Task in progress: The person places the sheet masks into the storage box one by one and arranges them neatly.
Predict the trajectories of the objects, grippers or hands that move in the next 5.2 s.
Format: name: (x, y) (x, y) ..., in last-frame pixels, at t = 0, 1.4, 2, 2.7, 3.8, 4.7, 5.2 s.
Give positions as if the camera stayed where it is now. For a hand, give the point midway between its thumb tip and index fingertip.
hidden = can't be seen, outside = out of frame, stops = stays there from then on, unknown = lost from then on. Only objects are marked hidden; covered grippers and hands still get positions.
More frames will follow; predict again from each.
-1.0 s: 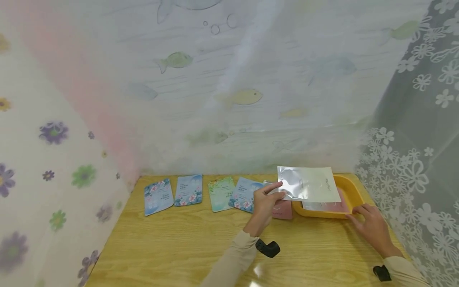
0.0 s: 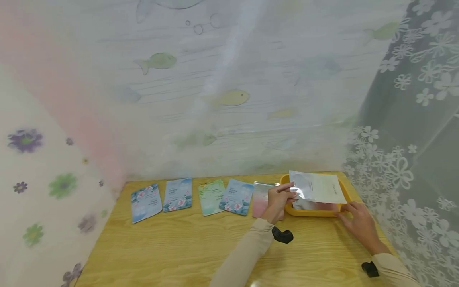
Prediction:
silver-white sheet mask packet: (316, 187) (315, 199) stops
left hand: (293, 187) (299, 195) (273, 187) (232, 186) (153, 196) (130, 210) (136, 213)

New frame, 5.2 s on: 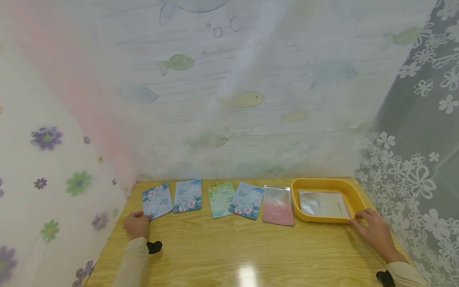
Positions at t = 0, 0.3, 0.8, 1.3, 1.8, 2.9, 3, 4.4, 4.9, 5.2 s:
blue floral sheet mask packet: (157, 201) (157, 201) (156, 205) (153, 207) (149, 206) (185, 195) (190, 194) (244, 189) (265, 189) (279, 190)
left hand: (145, 214) (145, 216) (141, 216) (139, 215) (133, 216) (166, 203) (171, 201) (222, 191) (242, 189) (256, 189)

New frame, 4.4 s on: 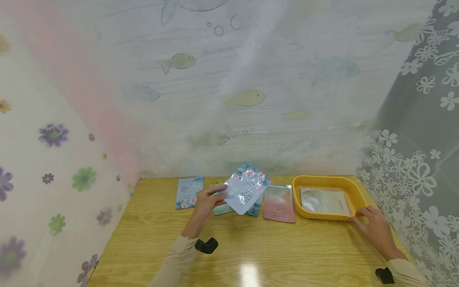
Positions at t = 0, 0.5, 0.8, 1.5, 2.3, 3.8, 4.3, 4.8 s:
blue floral sheet mask packet: (245, 188) (265, 188) (280, 189) (313, 192) (321, 199) (325, 201) stops
left hand: (224, 190) (244, 188) (257, 187) (292, 186) (305, 191) (276, 185) (237, 182) (204, 187)

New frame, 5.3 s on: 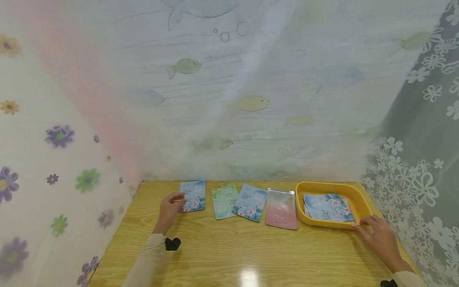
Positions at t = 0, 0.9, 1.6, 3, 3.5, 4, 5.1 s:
blue floral sheet mask packet: (192, 196) (193, 196) (195, 201) (203, 193) (226, 192) (248, 190) (291, 191)
left hand: (184, 196) (182, 204) (181, 206) (185, 197) (206, 193) (227, 188) (272, 184)

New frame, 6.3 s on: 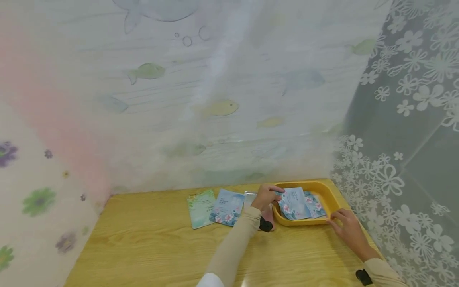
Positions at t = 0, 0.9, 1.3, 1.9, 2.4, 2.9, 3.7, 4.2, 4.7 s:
blue floral sheet mask packet: (293, 203) (305, 206) stops
green sheet mask packet: (202, 209) (202, 209) (202, 209) (202, 209) (202, 209) (202, 209) (204, 219) (205, 221) (205, 228)
left hand: (281, 195) (290, 205) (288, 204) (256, 200) (230, 200) (201, 199) (190, 206) (187, 210) (186, 220)

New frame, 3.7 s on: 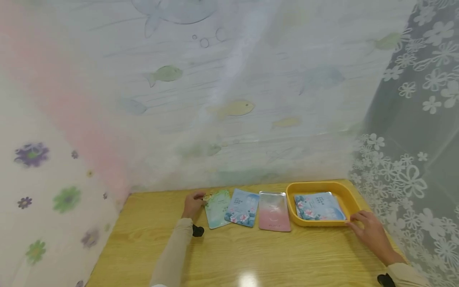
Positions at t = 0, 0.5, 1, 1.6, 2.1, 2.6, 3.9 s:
green sheet mask packet: (217, 210) (218, 212) (218, 219) (206, 223) (206, 210) (227, 202) (279, 190)
left hand: (204, 197) (202, 200) (200, 210) (183, 220) (184, 216) (204, 207) (257, 194)

